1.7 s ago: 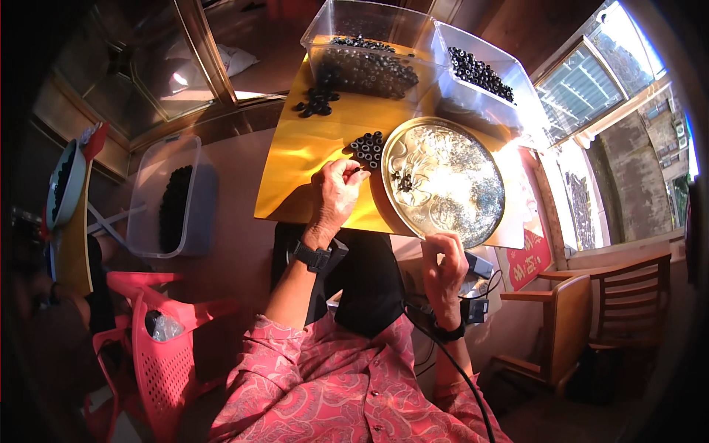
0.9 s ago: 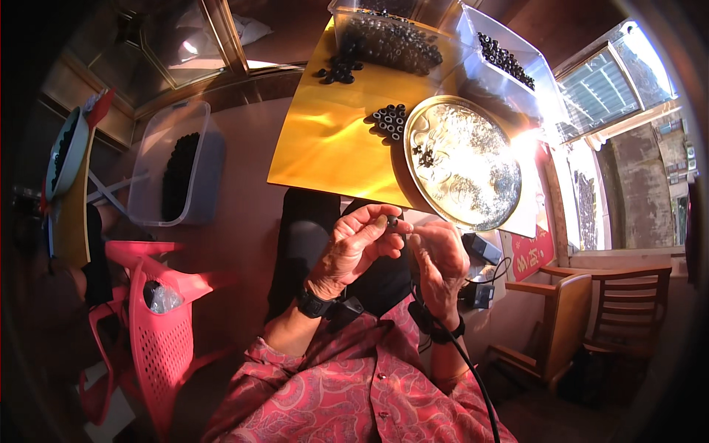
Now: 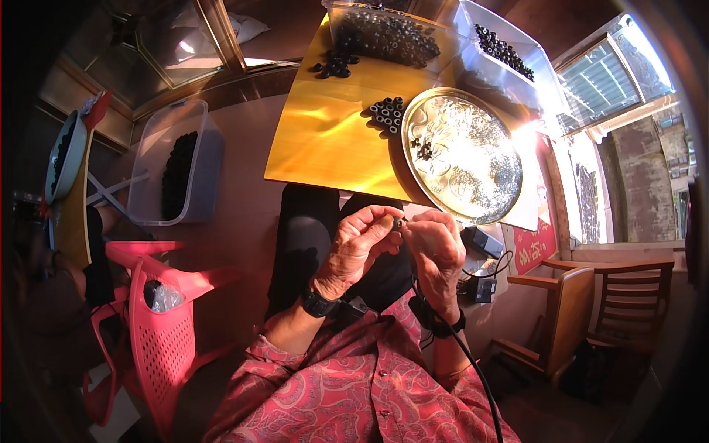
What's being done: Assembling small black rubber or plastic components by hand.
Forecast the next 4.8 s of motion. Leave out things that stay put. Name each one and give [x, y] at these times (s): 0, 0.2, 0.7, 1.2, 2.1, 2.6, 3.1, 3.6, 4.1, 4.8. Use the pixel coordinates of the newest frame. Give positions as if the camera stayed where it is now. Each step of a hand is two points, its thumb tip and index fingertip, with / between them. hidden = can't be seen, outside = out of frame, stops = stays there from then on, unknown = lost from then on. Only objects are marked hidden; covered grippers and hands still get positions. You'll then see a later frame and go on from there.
tiny black insert: hidden hidden hidden hidden hidden hidden [432, 171] [430, 192] [407, 229] [403, 227]
right hand: [406, 234]/[413, 227] [407, 234]/[412, 228] [409, 235]/[411, 230] [402, 234]/[405, 231] [429, 176]/[424, 164] [435, 180]/[439, 175] [436, 176]/[441, 173] [434, 198]/[430, 184] [412, 234]/[407, 221] [404, 238]/[406, 224]

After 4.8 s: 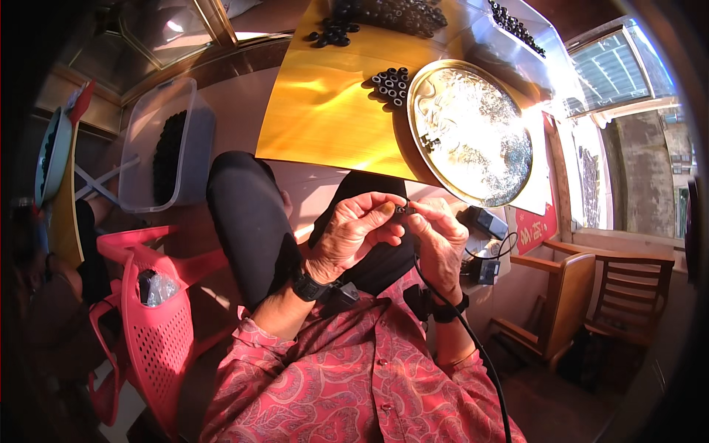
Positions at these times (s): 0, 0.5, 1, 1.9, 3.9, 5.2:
left hand: [386, 206]/[400, 202] [388, 206]/[401, 203] [389, 207]/[403, 202] [392, 210]/[403, 203] [392, 217]/[400, 207] [395, 217]/[403, 214]
right hand: [409, 221]/[412, 206] [407, 221]/[410, 209] [408, 222]/[411, 208] [412, 220]/[411, 208] [405, 229]/[415, 218] [404, 231]/[412, 221]

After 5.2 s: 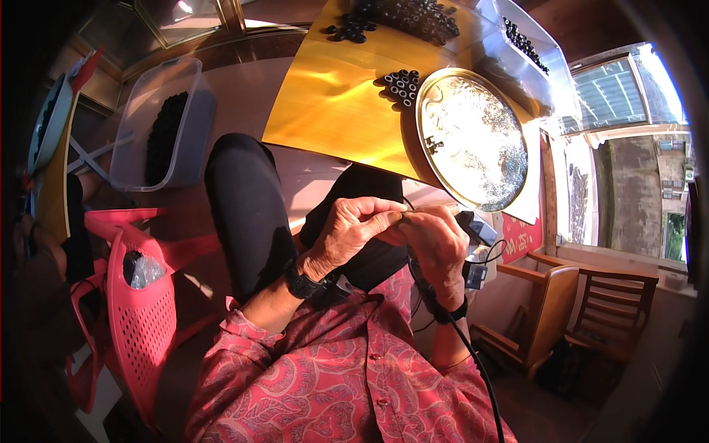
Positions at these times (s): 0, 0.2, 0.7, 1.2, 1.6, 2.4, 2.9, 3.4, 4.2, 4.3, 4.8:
small black ring component: [404, 216] [402, 216] [396, 217] [389, 219] [387, 201] outside hidden hidden hidden hidden hidden
small black ring component: hidden hidden hidden hidden hidden hidden hidden [400, 105] [403, 157] [406, 170] [405, 182]
left hand: [397, 213]/[404, 212] [401, 220]/[403, 212] [398, 221]/[406, 216] [378, 214]/[395, 210] [375, 192]/[394, 196] outside [378, 66]/[372, 71] [399, 112]/[396, 100] [402, 153]/[400, 147] [399, 163]/[404, 158] [390, 185]/[401, 171]
right hand: [405, 228]/[414, 218] [401, 231]/[409, 221] [404, 234]/[409, 222] [405, 236]/[404, 228] [428, 231]/[427, 222] [445, 247]/[443, 240] [457, 243]/[455, 238] [471, 253]/[469, 248] [461, 176]/[463, 168] [456, 168]/[458, 159] [457, 170]/[461, 165]

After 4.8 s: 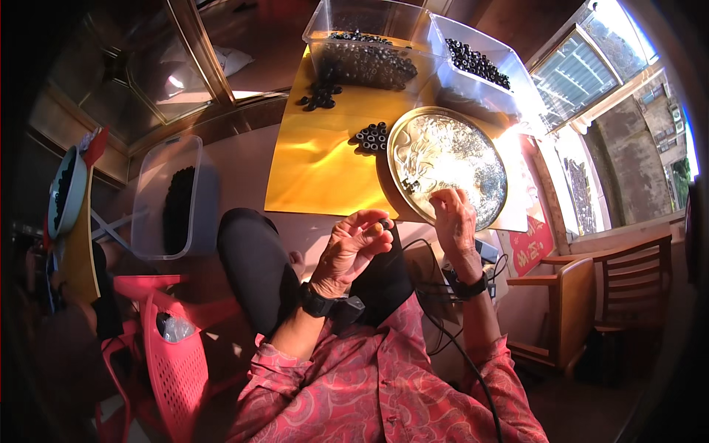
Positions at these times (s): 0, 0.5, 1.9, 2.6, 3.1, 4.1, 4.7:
small black ring component: [387, 224] [399, 233] [403, 242] [399, 239] [396, 235] [407, 239] [407, 238]
tiny black insert: hidden hidden hidden hidden [412, 188] [412, 234] [411, 230]
left hand: [374, 229]/[383, 215] [388, 233]/[398, 222] [392, 239]/[402, 230] [390, 237]/[400, 230] [387, 232]/[395, 226] [396, 239]/[406, 228] [395, 241]/[406, 227]
right hand: [436, 201]/[439, 197] [427, 235]/[422, 225] [411, 249]/[409, 236] [429, 206]/[428, 200] [419, 189]/[422, 181] [415, 240]/[417, 223] [415, 235]/[416, 221]

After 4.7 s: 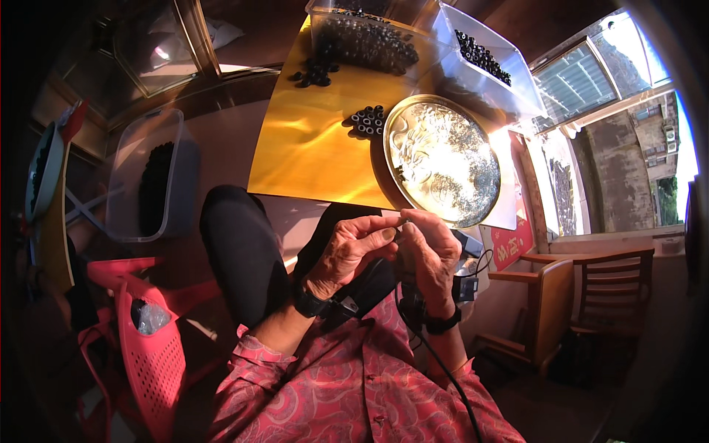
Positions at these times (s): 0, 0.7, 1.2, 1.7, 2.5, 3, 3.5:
tiny black insert: [404, 223] [407, 227] [410, 230] [403, 234] stops
right hand: [408, 228]/[410, 214] [415, 236]/[423, 211] [416, 235]/[424, 213] [409, 240]/[418, 217] [408, 242]/[418, 219] [406, 248]/[416, 225] [401, 248]/[413, 224]

